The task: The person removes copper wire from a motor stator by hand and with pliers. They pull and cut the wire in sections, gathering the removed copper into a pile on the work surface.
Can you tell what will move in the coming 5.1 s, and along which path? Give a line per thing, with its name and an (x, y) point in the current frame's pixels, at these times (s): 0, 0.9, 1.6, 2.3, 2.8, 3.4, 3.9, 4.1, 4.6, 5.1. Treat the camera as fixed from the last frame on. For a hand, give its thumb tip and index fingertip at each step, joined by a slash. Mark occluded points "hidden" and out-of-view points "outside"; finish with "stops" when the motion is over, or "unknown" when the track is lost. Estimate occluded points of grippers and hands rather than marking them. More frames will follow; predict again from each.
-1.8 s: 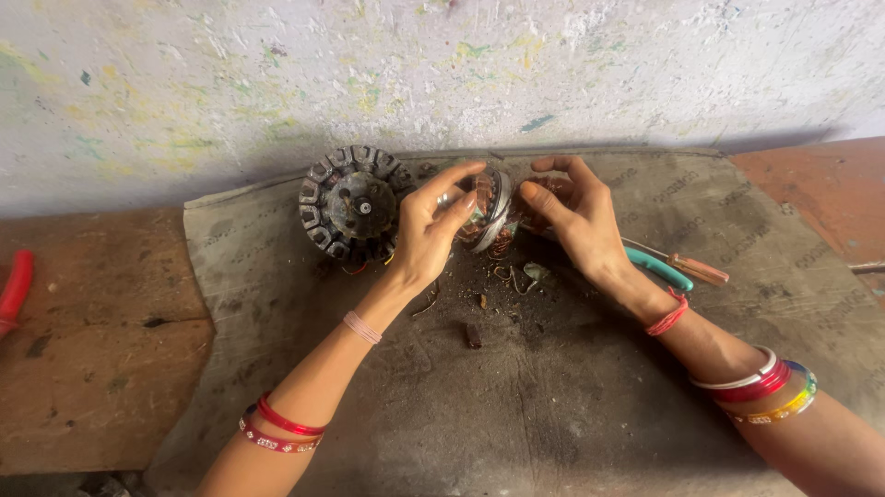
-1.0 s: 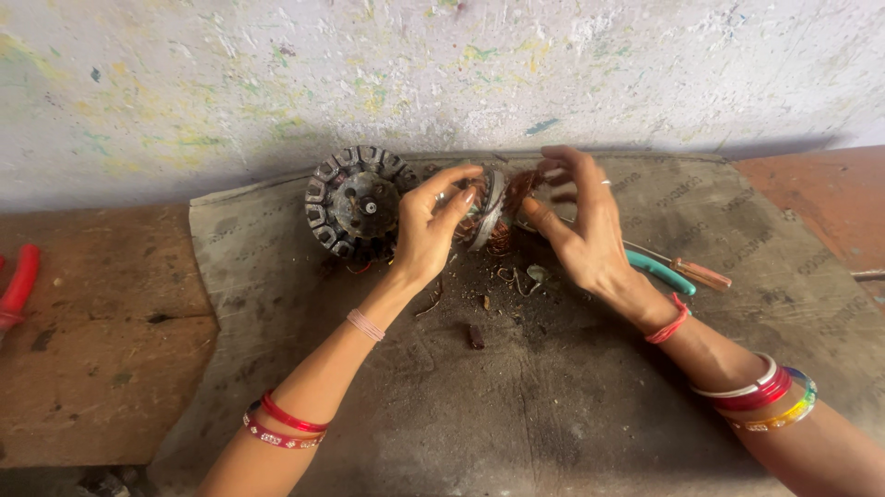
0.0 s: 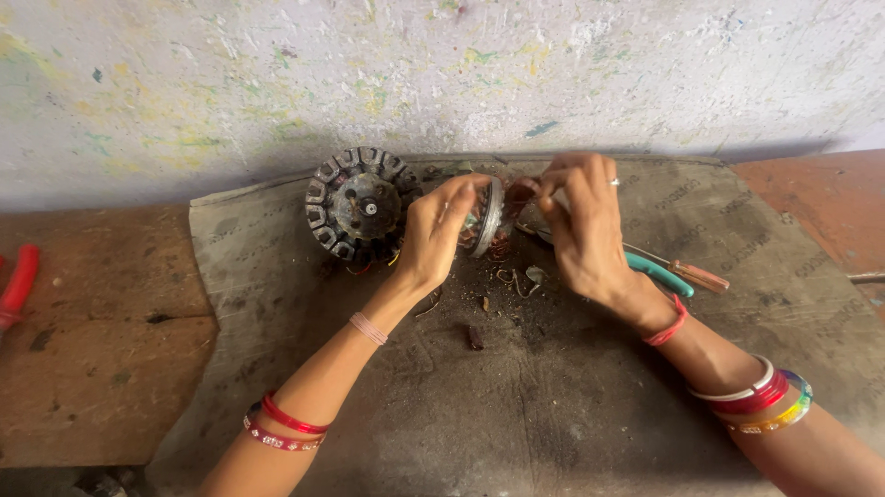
small motor stator with copper windings: (489, 215) (507, 228) (485, 218) (489, 215) (500, 226) (505, 230) (505, 226) (506, 231) (532, 238) (498, 224)
left hand: (467, 194)/(489, 182) (516, 262)/(524, 208) (469, 195)/(470, 178) (504, 234)/(491, 192) (504, 238)/(472, 177) (476, 239)/(481, 186) (497, 250)/(490, 199) (511, 250)/(497, 203) (494, 259)/(511, 215) (477, 236)/(486, 196)
right hand: (550, 192)/(548, 189) (561, 176)/(552, 184) (570, 185)/(568, 167) (517, 224)/(513, 195) (513, 234)/(512, 183) (511, 228)/(505, 180) (516, 210)/(507, 180) (513, 219)/(511, 181) (541, 179)/(547, 142) (531, 202)/(518, 180)

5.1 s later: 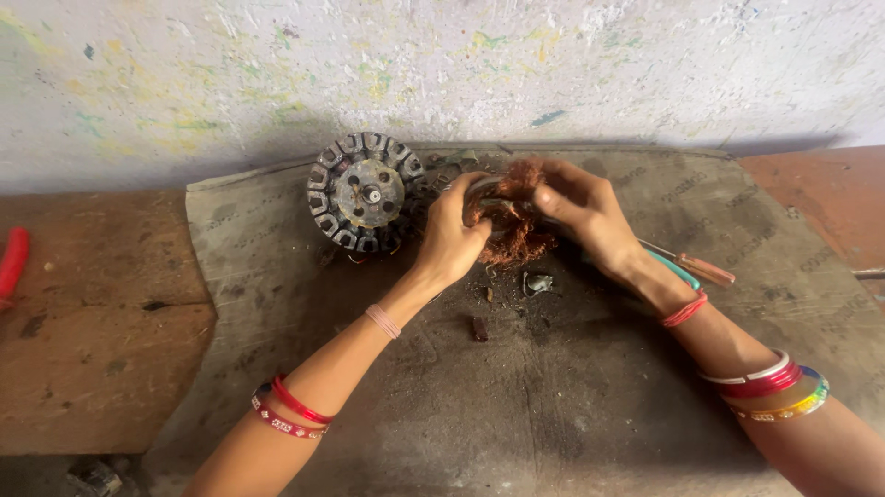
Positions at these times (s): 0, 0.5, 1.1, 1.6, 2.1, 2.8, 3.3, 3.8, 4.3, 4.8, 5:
left hand: (484, 225)/(493, 184) (494, 221)/(492, 182) (481, 217)/(499, 157) (479, 213)/(472, 157) (478, 209)/(467, 160) (509, 242)/(508, 161) (535, 242)/(506, 154) (510, 244)/(532, 195) (495, 207)/(488, 171) (484, 209)/(483, 161) (479, 205)/(483, 160)
right hand: (543, 189)/(527, 167) (551, 177)/(528, 159) (543, 197)/(542, 166) (513, 255)/(515, 193) (515, 250)/(520, 201) (523, 232)/(533, 210) (521, 228)/(532, 214) (532, 231)/(533, 219) (522, 239)/(525, 179) (527, 217)/(527, 166) (518, 222)/(514, 159)

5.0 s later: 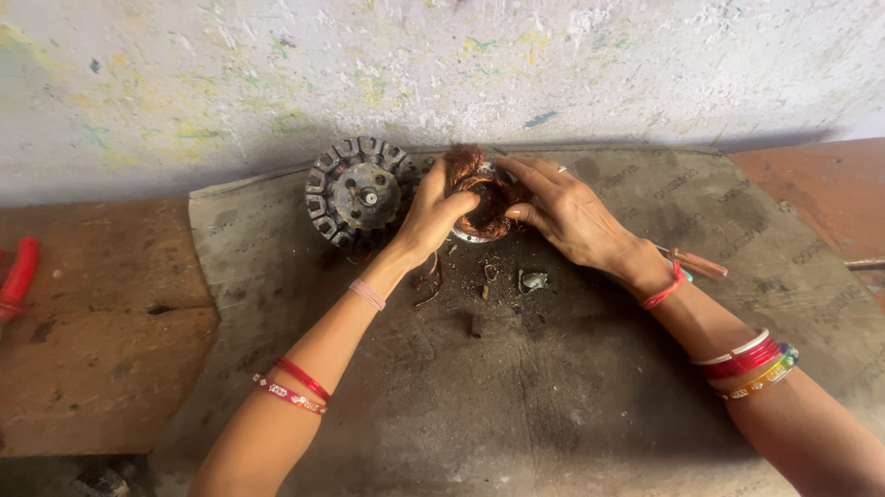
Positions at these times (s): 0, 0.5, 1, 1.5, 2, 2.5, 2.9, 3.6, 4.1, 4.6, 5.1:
small motor stator with copper windings: (483, 202) (484, 200) (488, 199) (499, 190) (501, 193) (506, 197) (512, 197) (513, 202) (521, 207) stops
left hand: (473, 200)/(476, 158) (474, 188)/(473, 131) (465, 193)/(477, 130) (481, 182)/(485, 156) (489, 192)/(495, 158) (494, 198)/(500, 165) (500, 192)/(509, 170) (504, 181)/(485, 121) (505, 179)/(513, 167) (520, 217)/(521, 167) (521, 237)/(530, 173)
right hand: (509, 215)/(504, 155) (500, 223)/(502, 150) (503, 190)/(498, 156) (510, 194)/(507, 155) (510, 193)/(519, 162) (519, 176)/(520, 157) (554, 148)/(540, 157) (529, 167)/(532, 145) (515, 197)/(514, 176) (518, 201)/(513, 181) (527, 222)/(512, 188)

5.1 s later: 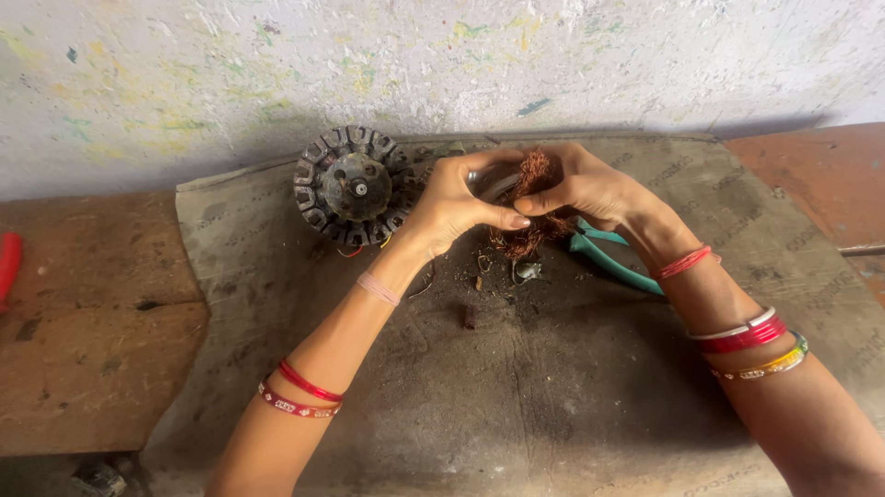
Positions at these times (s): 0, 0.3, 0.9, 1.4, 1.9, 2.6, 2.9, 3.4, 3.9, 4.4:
small motor stator with copper windings: (521, 202) (509, 189) (496, 177) (486, 177) (488, 175) (487, 186) stops
teal-handled cutting pliers: (590, 242) (590, 242) (590, 242) (590, 242) (592, 238) (635, 147) (618, 157) (604, 136) (628, 90) (579, 137)
left hand: (516, 228)/(525, 164) (522, 206)/(516, 163) (490, 167)/(491, 144) (460, 151)/(466, 127) (468, 156)/(469, 135) (473, 156)/(478, 145) (471, 155)/(480, 140) stops
right hand: (522, 212)/(506, 179) (511, 187)/(507, 153) (578, 133)/(569, 120) (577, 264)/(577, 211) (584, 265)/(591, 216) (611, 140)/(631, 128) (588, 156)/(594, 144) (572, 109)/(574, 114) (586, 60)/(588, 71) (533, 123)/(532, 125)

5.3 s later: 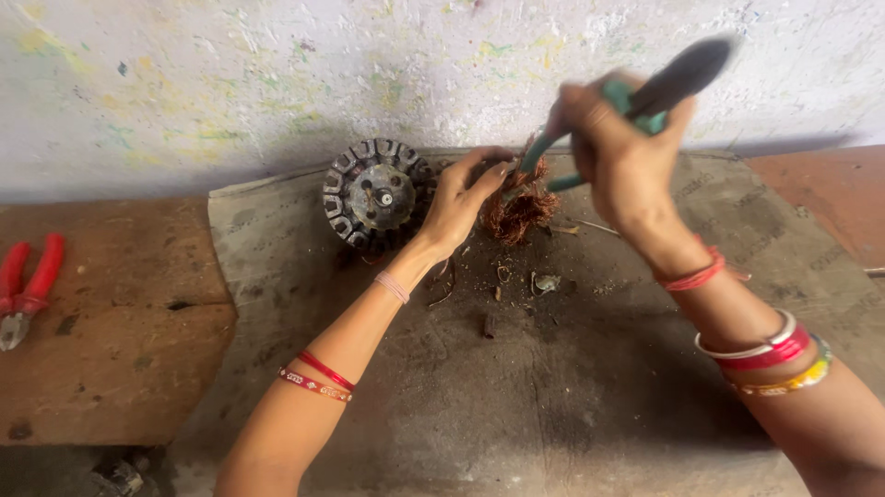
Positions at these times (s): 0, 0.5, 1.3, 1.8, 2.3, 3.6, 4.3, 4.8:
teal-handled cutting pliers: (629, 110) (660, 88) (704, 76) (561, 142) (564, 135) (586, 117) (561, 153) (561, 130)
right hand: (584, 92)/(577, 115) (587, 99)/(580, 114) (614, 89)/(609, 113) (535, 121)/(531, 147) (509, 125)/(506, 139) (535, 119)/(530, 139) (507, 128)/(510, 153) (510, 134)/(509, 154)

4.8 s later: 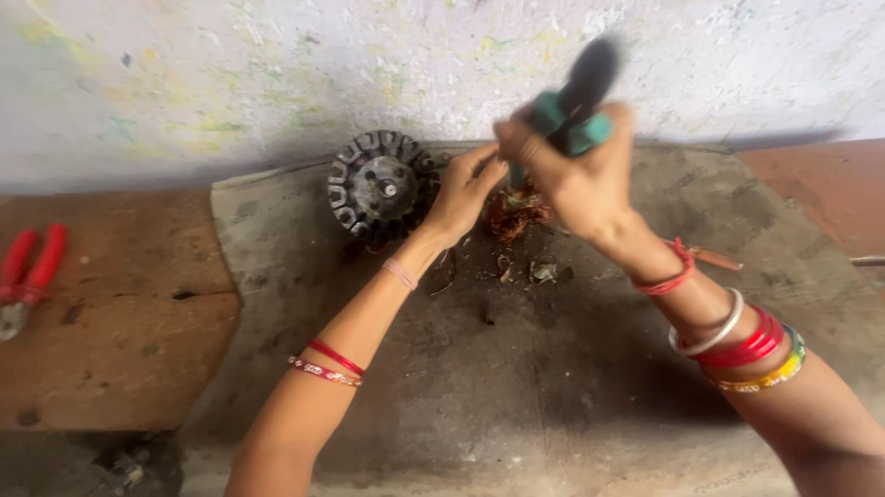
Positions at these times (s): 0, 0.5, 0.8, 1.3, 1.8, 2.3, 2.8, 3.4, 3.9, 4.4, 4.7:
small motor stator with copper windings: (512, 204) (520, 198) (519, 198) (519, 199) (505, 213) (518, 197) (522, 200) stops
teal-handled cutting pliers: (568, 121) (654, 84) (632, 77) (668, 73) (536, 159) (596, 214) (589, 242) (594, 246) (598, 246) (588, 246) (587, 248)
left hand: (506, 159)/(517, 147) (505, 157)/(517, 156) (498, 154)/(520, 161) (495, 150)/(518, 165) (505, 140)/(511, 179) (495, 146)/(516, 156) (501, 153)/(519, 158) (506, 153)/(521, 154) (514, 164)/(527, 167) stops
right hand: (518, 126)/(517, 145) (566, 109)/(558, 117) (564, 87)/(555, 100) (566, 96)/(555, 110) (500, 152)/(499, 166) (573, 222)/(589, 249) (573, 250)/(596, 275) (579, 252)/(602, 280) (580, 254)/(607, 278) (569, 257)/(578, 276) (579, 265)/(583, 272)

